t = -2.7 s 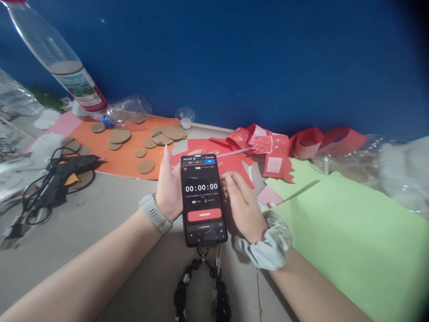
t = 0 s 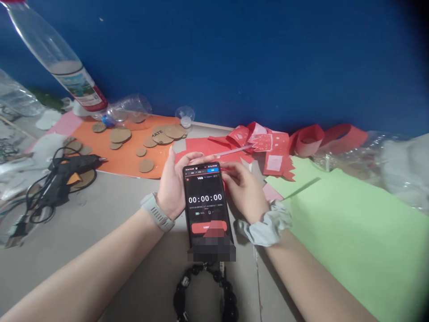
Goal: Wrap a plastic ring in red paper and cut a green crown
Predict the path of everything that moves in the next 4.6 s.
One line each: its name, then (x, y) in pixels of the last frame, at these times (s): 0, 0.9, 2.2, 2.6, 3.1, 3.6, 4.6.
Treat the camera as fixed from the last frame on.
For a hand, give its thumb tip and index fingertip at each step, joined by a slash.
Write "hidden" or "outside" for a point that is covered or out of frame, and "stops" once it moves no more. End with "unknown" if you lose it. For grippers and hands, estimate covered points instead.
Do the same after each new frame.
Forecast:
black smartphone with beaded strap: (207, 210) (149, 238) (160, 201) (171, 206) (117, 205) (102, 214) (26, 278)
black pen: hidden (188, 249) (188, 249) (188, 249) (172, 250) (180, 206) (351, 321)
large light green paper sheet: (355, 244) (355, 244) (355, 244) (355, 244) (355, 244) (355, 244) (333, 281)
left hand: (173, 147)/(199, 155) (146, 169)/(160, 161) (144, 139)/(156, 134) (167, 141)/(175, 137) (130, 150)/(139, 147) (125, 161)/(119, 166) (268, 226)/(277, 229)
right hand: (225, 174)/(220, 169) (231, 168)/(226, 175) (190, 211)/(194, 204) (184, 215)/(194, 204) (175, 253)/(189, 224) (184, 225)/(188, 223) unknown

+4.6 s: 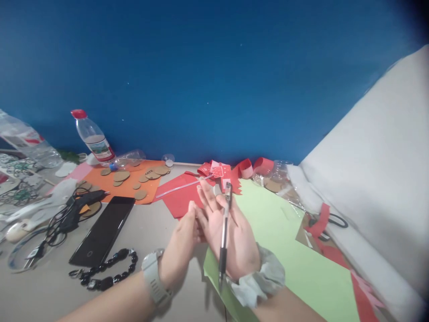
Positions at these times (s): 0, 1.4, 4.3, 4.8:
black pen: (225, 233) (218, 255) (249, 236) (216, 242)
large light green paper sheet: (288, 273) (289, 280) (240, 283) (216, 284)
left hand: (200, 206)/(211, 212) (211, 204)/(217, 219) (179, 307)/(178, 271) unknown
right hand: (229, 193)/(223, 208) (239, 210)/(223, 232) (243, 231)/(241, 233) (212, 241)/(204, 236)

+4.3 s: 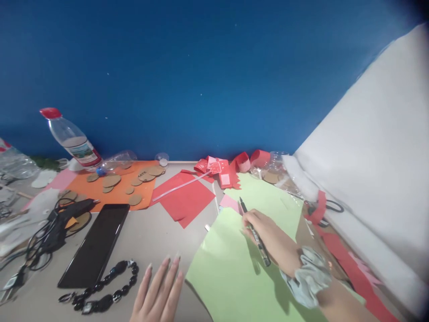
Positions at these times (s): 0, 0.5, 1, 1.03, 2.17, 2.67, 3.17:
black pen: (254, 233) (221, 243) (227, 229) (234, 230) (228, 261) (218, 275) (217, 276)
large light green paper sheet: (245, 277) (220, 282) (211, 272) (210, 271) (209, 268) (195, 268) (200, 265)
white stylus pen: hidden (254, 247) hidden hidden (297, 205) stops
right hand: (248, 228)/(246, 231) (217, 243)/(208, 238) (231, 227)/(217, 223) (238, 224)/(223, 219) (223, 261)/(216, 257) (215, 290)/(208, 279) (214, 290)/(206, 280)

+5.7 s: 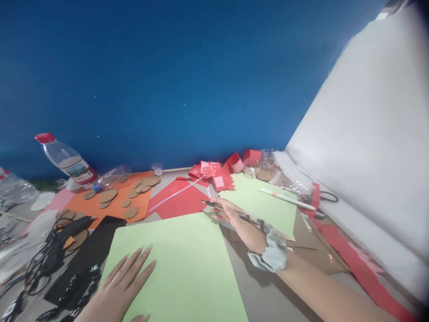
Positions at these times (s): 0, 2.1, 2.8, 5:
black pen: (233, 213) (260, 215) (218, 227) (201, 221)
clear plastic ring: hidden hidden (184, 215) (172, 211)
wide red paper strip: hidden hidden (185, 211) (177, 220)
left hand: (145, 307)/(157, 263) (212, 267)/(221, 248) (189, 227)/(180, 205) (161, 223)/(171, 199)
right hand: (225, 199)/(213, 198) (236, 202)/(247, 194) (198, 207)/(200, 211) (185, 205)/(189, 208)

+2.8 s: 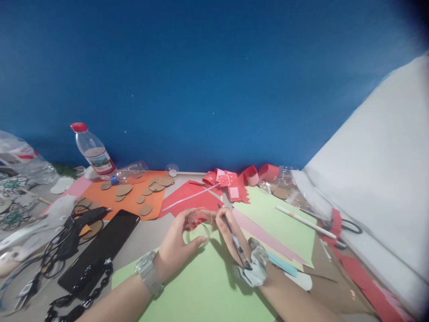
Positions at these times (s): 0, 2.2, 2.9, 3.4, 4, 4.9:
black pen: (235, 240) (218, 231) (219, 234) (221, 228) stops
clear plastic ring: (200, 221) (189, 215) stops
wide red paper strip: (201, 217) (194, 225) (193, 219) stops
left hand: (204, 235)/(196, 210) (182, 227)/(188, 203) (180, 209)/(190, 205) (182, 207)/(191, 210) (181, 208)/(191, 212) (180, 210)/(185, 203)
right hand: (216, 216)/(217, 220) (203, 211)/(205, 215) (201, 214)/(201, 216) (203, 209)/(203, 214) (202, 209)/(203, 219) (203, 210)/(204, 219)

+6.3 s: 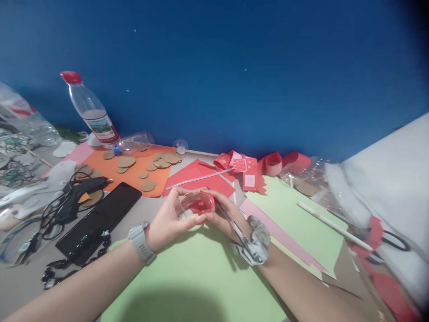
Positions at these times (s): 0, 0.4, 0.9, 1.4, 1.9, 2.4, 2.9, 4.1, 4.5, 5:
black pen: (237, 228) (229, 215) (223, 189) (233, 188) (204, 186) (201, 182) (234, 196) (250, 239) (234, 252) (239, 252)
clear plastic ring: (195, 205) (164, 187) (159, 186) (154, 185) (200, 228) (207, 228) (199, 209) (203, 207) (199, 200) (196, 205)
wide red paper strip: (204, 203) (172, 182) (166, 181) (161, 181) (209, 225) (215, 227) (209, 203) (217, 208) (206, 208) (202, 211)
narrow red paper scrap: (207, 166) (207, 166) (213, 170) (219, 173) (192, 170) hidden hidden (243, 172) stops
left hand: (203, 215)/(192, 198) (167, 179)/(167, 174) (155, 178)/(164, 178) (147, 179)/(157, 177) (206, 241)/(207, 208) (213, 249)/(211, 207) (210, 222)/(202, 197) (209, 215)/(205, 194) (197, 203)/(193, 181) (206, 213)/(202, 198)
right hand: (204, 212)/(200, 193) (217, 190)/(218, 186) (223, 178)/(223, 173) (234, 167)/(233, 164) (192, 174)/(191, 167) (189, 170)/(190, 166) (214, 173)/(217, 169) (223, 206)/(212, 196) (212, 214)/(209, 199) (215, 214)/(209, 202)

